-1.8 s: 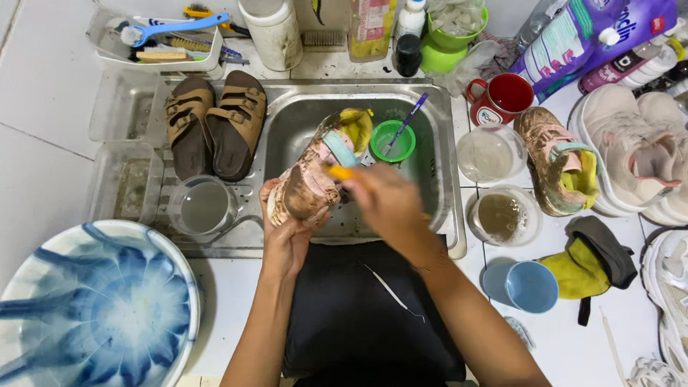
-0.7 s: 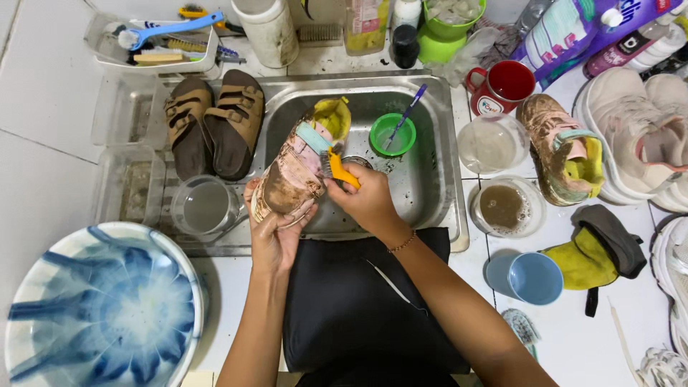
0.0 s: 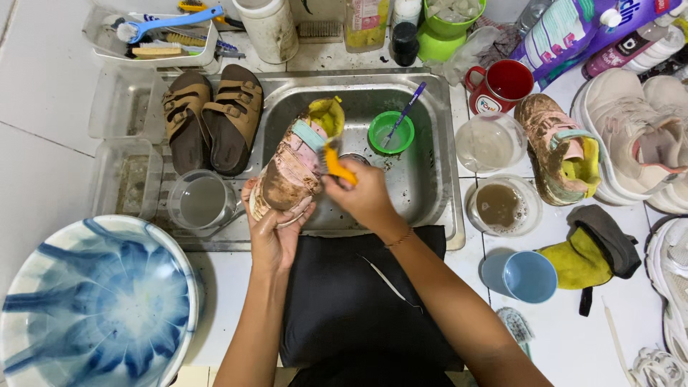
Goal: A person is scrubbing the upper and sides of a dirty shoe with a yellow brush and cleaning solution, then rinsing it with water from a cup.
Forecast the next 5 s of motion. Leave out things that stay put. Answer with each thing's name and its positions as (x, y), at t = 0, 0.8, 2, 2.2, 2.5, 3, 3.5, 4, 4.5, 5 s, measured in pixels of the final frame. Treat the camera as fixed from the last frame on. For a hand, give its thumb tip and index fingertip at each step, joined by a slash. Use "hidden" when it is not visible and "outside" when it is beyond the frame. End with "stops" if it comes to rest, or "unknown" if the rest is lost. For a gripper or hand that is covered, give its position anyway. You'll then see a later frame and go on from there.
muddy pink child's sneaker: (297, 161) (300, 164) (312, 161) (310, 164) (303, 157) (331, 159) (342, 155) (333, 155) (342, 161) (335, 170)
yellow scrub brush: (342, 171) (346, 173) (337, 186) (341, 177) (360, 200) (357, 182) (354, 160) (331, 168) (354, 190) (499, 206)
left hand: (291, 217)/(259, 182) (297, 220)/(265, 184) (308, 211)/(270, 173) (306, 214)/(270, 181) (298, 210)/(262, 179) (316, 215)/(280, 177) (338, 207)/(306, 173) (333, 199)/(298, 169) (299, 173)/(303, 172) (303, 176)/(316, 178)
right hand: (326, 180)/(327, 176) (340, 184)/(346, 182) (337, 193)/(343, 195) (339, 185)/(353, 183) (356, 211)/(369, 210) (488, 211)/(493, 210) (352, 167)/(368, 173) (329, 177)/(346, 187) (355, 199)/(364, 186) (497, 216)/(503, 209)

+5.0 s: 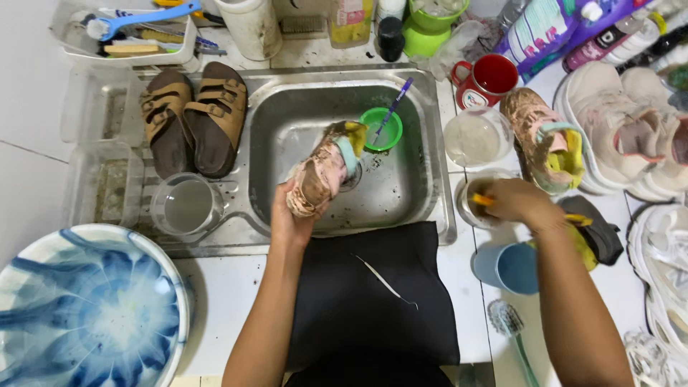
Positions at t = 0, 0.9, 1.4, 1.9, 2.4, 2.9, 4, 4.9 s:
muddy pink child's sneaker: (326, 170) (309, 202) (340, 188) (339, 177) (325, 170) (318, 193) (298, 194) (298, 194)
yellow scrub brush: (489, 201) (318, 162) (326, 133) (379, 92) (364, 199) (532, 193) (445, 169) (386, 270)
left hand: (293, 177)/(306, 179) (299, 180)/(319, 189) (303, 180)/(319, 187) (299, 180)/(305, 182) (309, 180)/(301, 168) (342, 224)/(332, 200) (251, 188)/(268, 184) (263, 210)/(274, 195)
right hand: (488, 211)/(493, 204) (315, 197)/(326, 201) (315, 173)/(306, 173) (363, 125)/(368, 122) (338, 174)/(345, 190) (541, 200)/(536, 193) (464, 176)/(453, 167) (486, 275)/(557, 267)

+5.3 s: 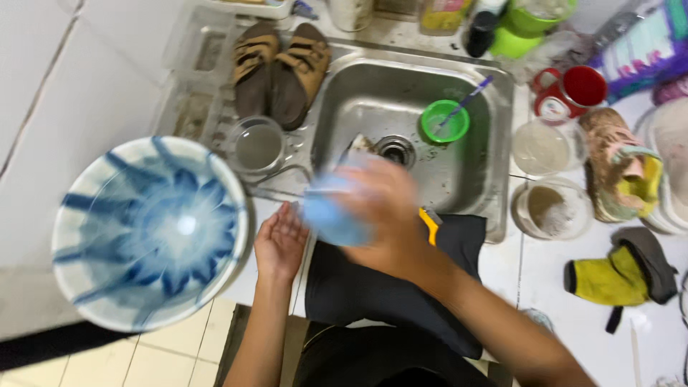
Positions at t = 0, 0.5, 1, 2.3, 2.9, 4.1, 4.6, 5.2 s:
muddy pink child's sneaker: (358, 151) (358, 151) hidden (358, 162) (349, 135) (359, 127) (352, 137) (348, 127)
yellow scrub brush: (431, 228) (431, 228) (431, 228) (431, 228) (431, 228) (431, 228) (438, 231) (401, 134)
light blue plastic cup: (335, 212) (160, 243) (376, 129) (478, 173) (511, 155) (628, 240) stops
left hand: (275, 215)/(287, 205) (274, 251)/(281, 247) (373, 140)/(372, 138) (364, 145)/(353, 157) (333, 118)/(354, 129) (362, 148)/(327, 108) (347, 124)/(337, 120) (363, 144)/(325, 124)
right hand: (326, 228)/(331, 201) (194, 247)/(138, 245) (391, 156)/(352, 100) (465, 199)/(461, 152) (483, 178)/(512, 133) (618, 240)/outside (433, 251)/(439, 248) (397, 142)/(406, 161)

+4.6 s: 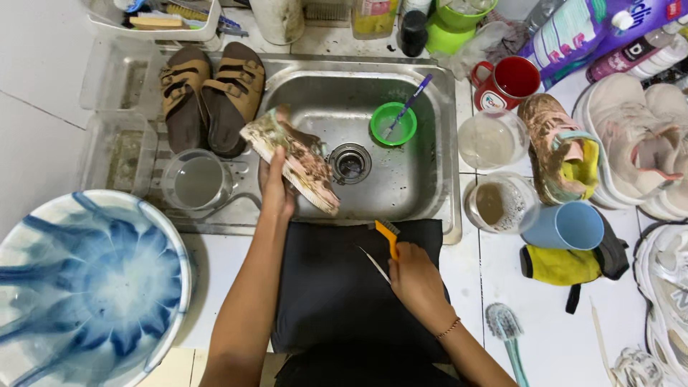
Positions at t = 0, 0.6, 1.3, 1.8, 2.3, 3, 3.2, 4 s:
muddy pink child's sneaker: (291, 160) (283, 153) (284, 175) (281, 184) (283, 177) (277, 175) (274, 175) (266, 172)
yellow scrub brush: (391, 244) (333, 157) (321, 167) (315, 169) (305, 179) (302, 174) (321, 168) (315, 175)
left hand: (281, 149)/(275, 143) (302, 168)/(258, 153) (305, 181)/(254, 169) (308, 184)/(257, 169) (291, 176)/(237, 184) (276, 181)/(248, 181) (278, 186)/(249, 180) (266, 174)/(236, 175)
right hand: (392, 261)/(398, 257) (333, 162)/(347, 178) (320, 177)/(335, 191) (314, 180)/(327, 193) (306, 195)/(314, 201) (303, 185)/(312, 200) (315, 177)/(326, 195) (316, 191)/(322, 195)

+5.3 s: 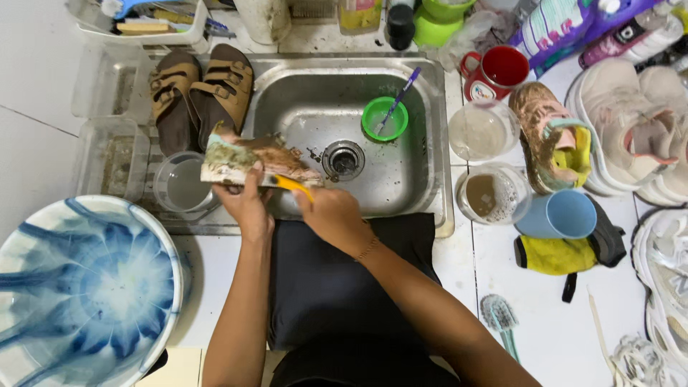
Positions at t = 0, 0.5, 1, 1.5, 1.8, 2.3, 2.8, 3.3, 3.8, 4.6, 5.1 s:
muddy pink child's sneaker: (259, 161) (281, 166) (285, 158) (289, 161) (281, 166) (282, 164) (283, 165) (314, 183) (323, 196) (290, 182) (285, 179)
yellow scrub brush: (296, 188) (354, 187) (301, 173) (315, 163) (320, 179) (320, 177) (313, 176) (328, 187) (355, 183) (314, 162) (314, 171)
left hand: (261, 162)/(226, 168) (302, 172)/(255, 158) (306, 174)/(255, 142) (308, 179)/(269, 146) (296, 183)/(255, 152) (305, 188)/(256, 151) (301, 187)/(259, 153) (327, 201)/(291, 170) (316, 220)/(310, 168) (269, 166)/(288, 152) (256, 155)/(271, 143)
right hand: (294, 194)/(314, 207) (341, 168)/(348, 184) (304, 177)/(312, 187) (311, 167)/(326, 172) (323, 186)/(336, 193) (322, 180)/(336, 188) (315, 180)/(329, 189) (330, 193)/(348, 199) (354, 183)/(372, 202) (311, 165)/(318, 174) (318, 172)/(337, 188)

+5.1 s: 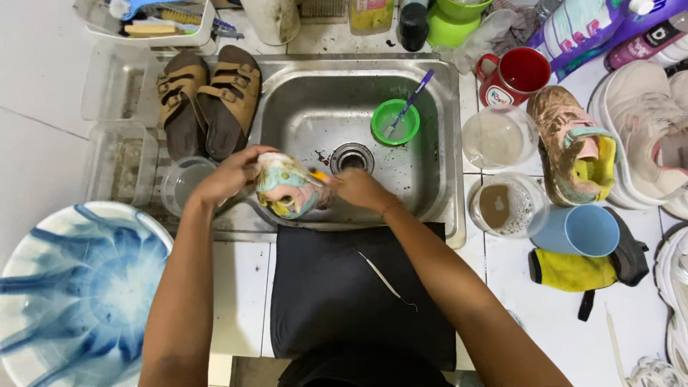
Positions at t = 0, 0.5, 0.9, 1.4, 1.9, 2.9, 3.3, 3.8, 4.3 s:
muddy pink child's sneaker: (290, 187) (305, 194) (320, 173) (314, 190) (307, 193) stops
yellow scrub brush: (319, 177) (345, 168) (347, 169) (335, 168) (338, 177) (316, 182) (323, 185) (344, 183) (317, 181)
left hand: (260, 163)/(276, 150) (314, 195)/(291, 144) (321, 203)/(283, 157) (313, 213)/(289, 168) (307, 213)/(278, 170) (308, 217)/(285, 167) stops
right hand: (324, 179)/(344, 195) (353, 160)/(360, 183) (335, 154)/(353, 178) (321, 164)/(333, 179) (326, 165)/(334, 180) (321, 181)/(326, 181) (314, 174)/(325, 190) (334, 174)/(338, 176) (307, 173)/(313, 180)

